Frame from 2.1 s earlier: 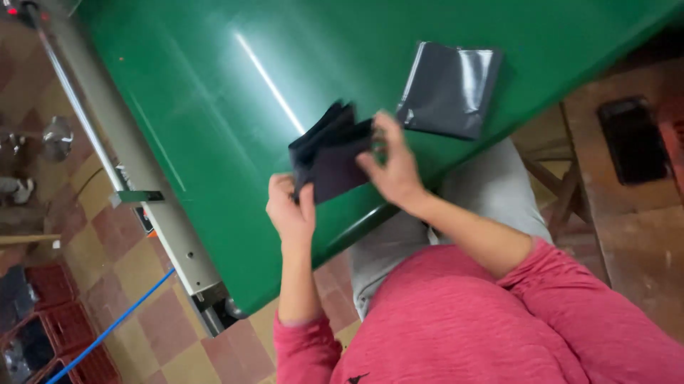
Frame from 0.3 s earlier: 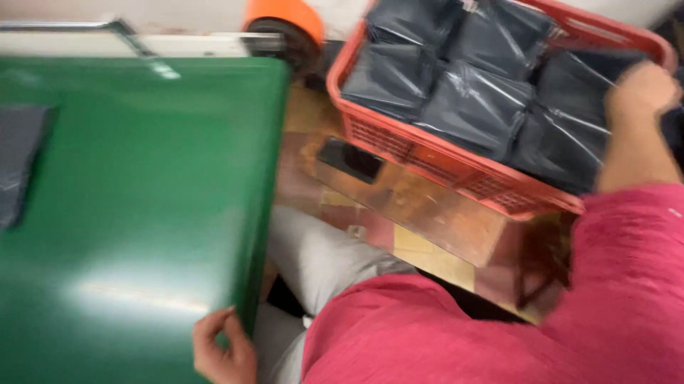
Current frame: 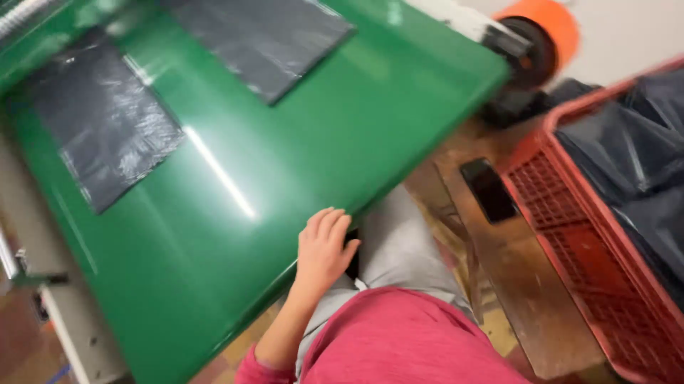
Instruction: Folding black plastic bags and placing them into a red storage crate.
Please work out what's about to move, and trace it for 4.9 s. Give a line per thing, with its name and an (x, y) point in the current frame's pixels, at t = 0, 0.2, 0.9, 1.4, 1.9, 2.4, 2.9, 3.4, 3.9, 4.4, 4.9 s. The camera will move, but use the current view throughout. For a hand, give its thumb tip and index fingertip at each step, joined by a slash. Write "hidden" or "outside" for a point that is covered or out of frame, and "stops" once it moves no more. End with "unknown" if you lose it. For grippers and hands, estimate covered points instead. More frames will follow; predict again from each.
black plastic bag stack: (267, 37) (267, 37) (320, 155) (339, 132) (334, 126) (328, 146) (335, 143) (315, 157) (332, 163) stops
black plastic bag stack: (105, 119) (105, 119) (105, 119) (105, 119) (105, 119) (105, 119) (105, 119) (105, 119) (105, 119) (123, 283) (181, 250)
left hand: (355, 239)/(345, 216) (346, 237)/(337, 205) (305, 229)/(305, 207) (274, 116)/(265, 115) (287, 107)/(266, 99) (240, 152)/(280, 145) (296, 195)/(295, 191) (284, 160)/(287, 171) (250, 231)/(230, 222) (181, 366)/(171, 342) (102, 255)/(97, 252)
right hand: (643, 235)/(630, 225) (479, 245)/(465, 233) (444, 144)/(438, 132) (372, 96)/(388, 74) (349, 83)/(350, 69) (373, 136)/(366, 128) (325, 200)/(312, 170) (334, 173)/(328, 172) (312, 222)/(312, 208) (260, 286)/(243, 289) (196, 172)/(194, 169)

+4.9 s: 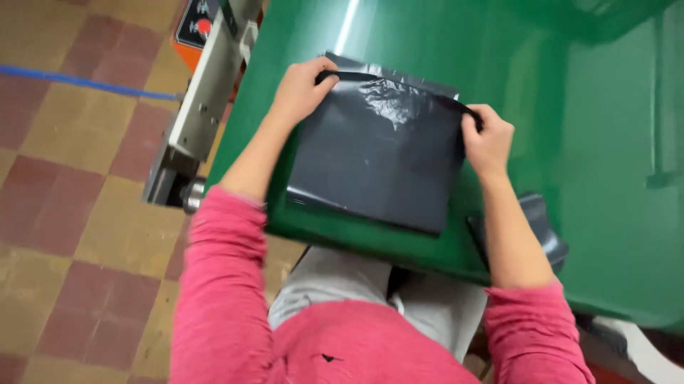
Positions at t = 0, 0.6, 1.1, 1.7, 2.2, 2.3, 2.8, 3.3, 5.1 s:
black plastic bag stack: (537, 235) (537, 235) (537, 235) (537, 235) (537, 235) (537, 235) (560, 244) (521, 238) hidden
black plastic bag stack: (379, 149) (372, 148) (372, 141) (382, 187) (399, 176) (411, 183) (557, 235) (516, 223) hidden
left hand: (339, 83)/(337, 74) (336, 66)/(330, 62) (283, 62)/(328, 90) (343, 226)/(339, 219) (399, 165)/(381, 159) (418, 179)/(404, 170) (579, 222)/(565, 209) (548, 226)/(545, 203) (497, 313)/(505, 303)
right hand: (468, 115)/(467, 110) (413, 106)/(427, 91) (430, 135)/(429, 129) (347, 237)/(348, 218) (426, 198)/(419, 186) (433, 209)/(432, 200) (616, 266)/(666, 274) (588, 268)/(646, 261) unknown

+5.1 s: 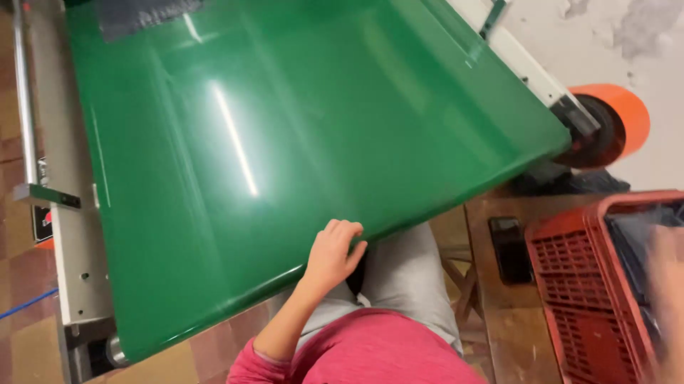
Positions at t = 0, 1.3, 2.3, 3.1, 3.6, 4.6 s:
black plastic bag stack: hidden (428, 134) (405, 142) (411, 162) (416, 173) (385, 181)
left hand: (362, 244)/(358, 231) (422, 222)/(432, 207) (357, 109)/(348, 107) (329, 132)/(358, 144) (362, 217)/(358, 212) (329, 218)/(306, 202)

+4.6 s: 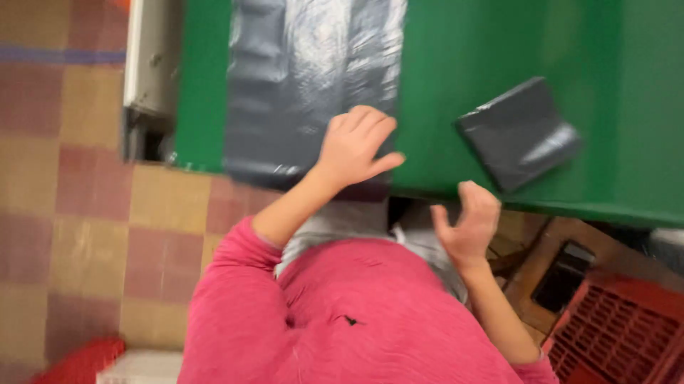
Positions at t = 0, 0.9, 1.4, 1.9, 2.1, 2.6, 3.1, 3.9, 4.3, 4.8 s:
black plastic bag stack: (518, 133) (518, 133) (518, 133) (518, 133) (518, 133) (518, 133) (518, 133) (530, 165) (515, 166) (613, 292)
black plastic bag stack: (312, 85) (355, 126) (357, 107) (350, 98) (339, 99) (330, 133) (355, 122) (509, 148) (488, 150) (532, 206)
left hand: (405, 153)/(389, 122) (270, 142)/(271, 122) (293, 42)/(282, 24) (254, 30)/(302, 53) (224, 37)/(277, 53) (264, 171)/(262, 160) (310, 93)/(322, 110) (502, 130)/(490, 116) (504, 136)/(493, 105) (618, 283)/(645, 275)
right hand: (457, 198)/(481, 182) (444, 142)/(448, 133) (393, 47)/(401, 20) (393, 65)/(393, 53) (386, 121)/(384, 115) (348, 183)/(337, 158) (370, 153)/(365, 144) (554, 177)/(604, 173) (534, 178)/(597, 171) (615, 293)/(683, 284)

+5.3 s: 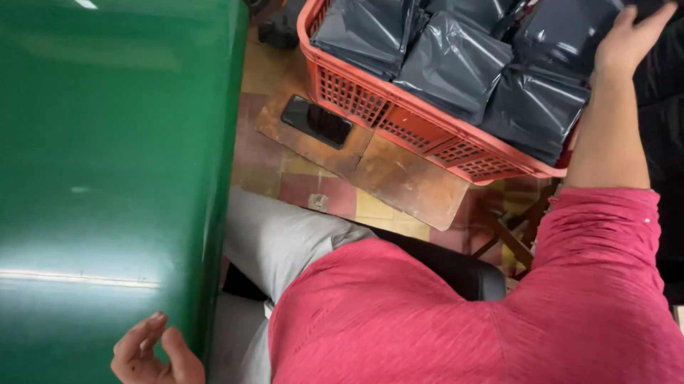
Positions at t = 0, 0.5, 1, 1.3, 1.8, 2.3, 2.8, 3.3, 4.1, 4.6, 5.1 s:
black plastic bag stack: hidden hidden hidden outside (115, 184) (118, 198) (164, 172) (149, 185) (161, 231) (185, 217) (170, 230)
left hand: (172, 329)/(148, 331) (179, 316)/(161, 317) (221, 320)/(192, 318) (229, 319)/(188, 313) (233, 250)/(198, 238) (103, 273)/(90, 269) (96, 213)/(94, 219) (81, 224)/(125, 198) (199, 278)/(195, 279) (152, 250)/(173, 251) (158, 253)/(155, 261)
right hand: (627, 14)/outside (559, 69)/(576, 12) unknown

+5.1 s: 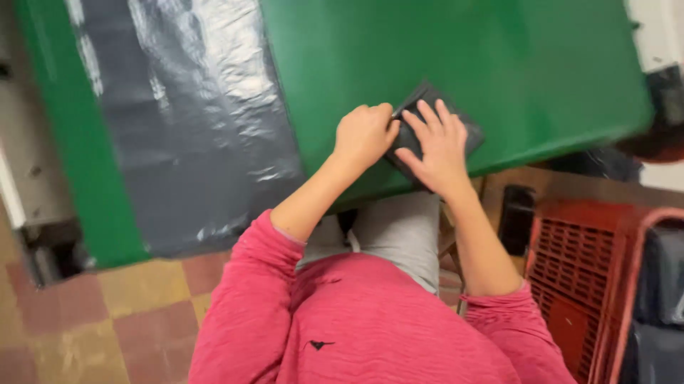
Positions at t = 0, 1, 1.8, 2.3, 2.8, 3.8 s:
black plastic bag stack: (192, 117) (275, 129) (288, 108) (267, 114) (262, 121) (308, 114)
left hand: (394, 122)/(382, 120) (202, 258)/(203, 232) (209, 51)/(178, 27) (130, 69)/(195, 86) (214, 180)/(200, 158) (280, 103)/(261, 100)
right hand: (404, 147)/(415, 111) (358, 217)/(344, 208) (312, 51)/(315, 29) (312, 116)/(307, 115) (308, 135)/(302, 135) (333, 126)/(322, 118)

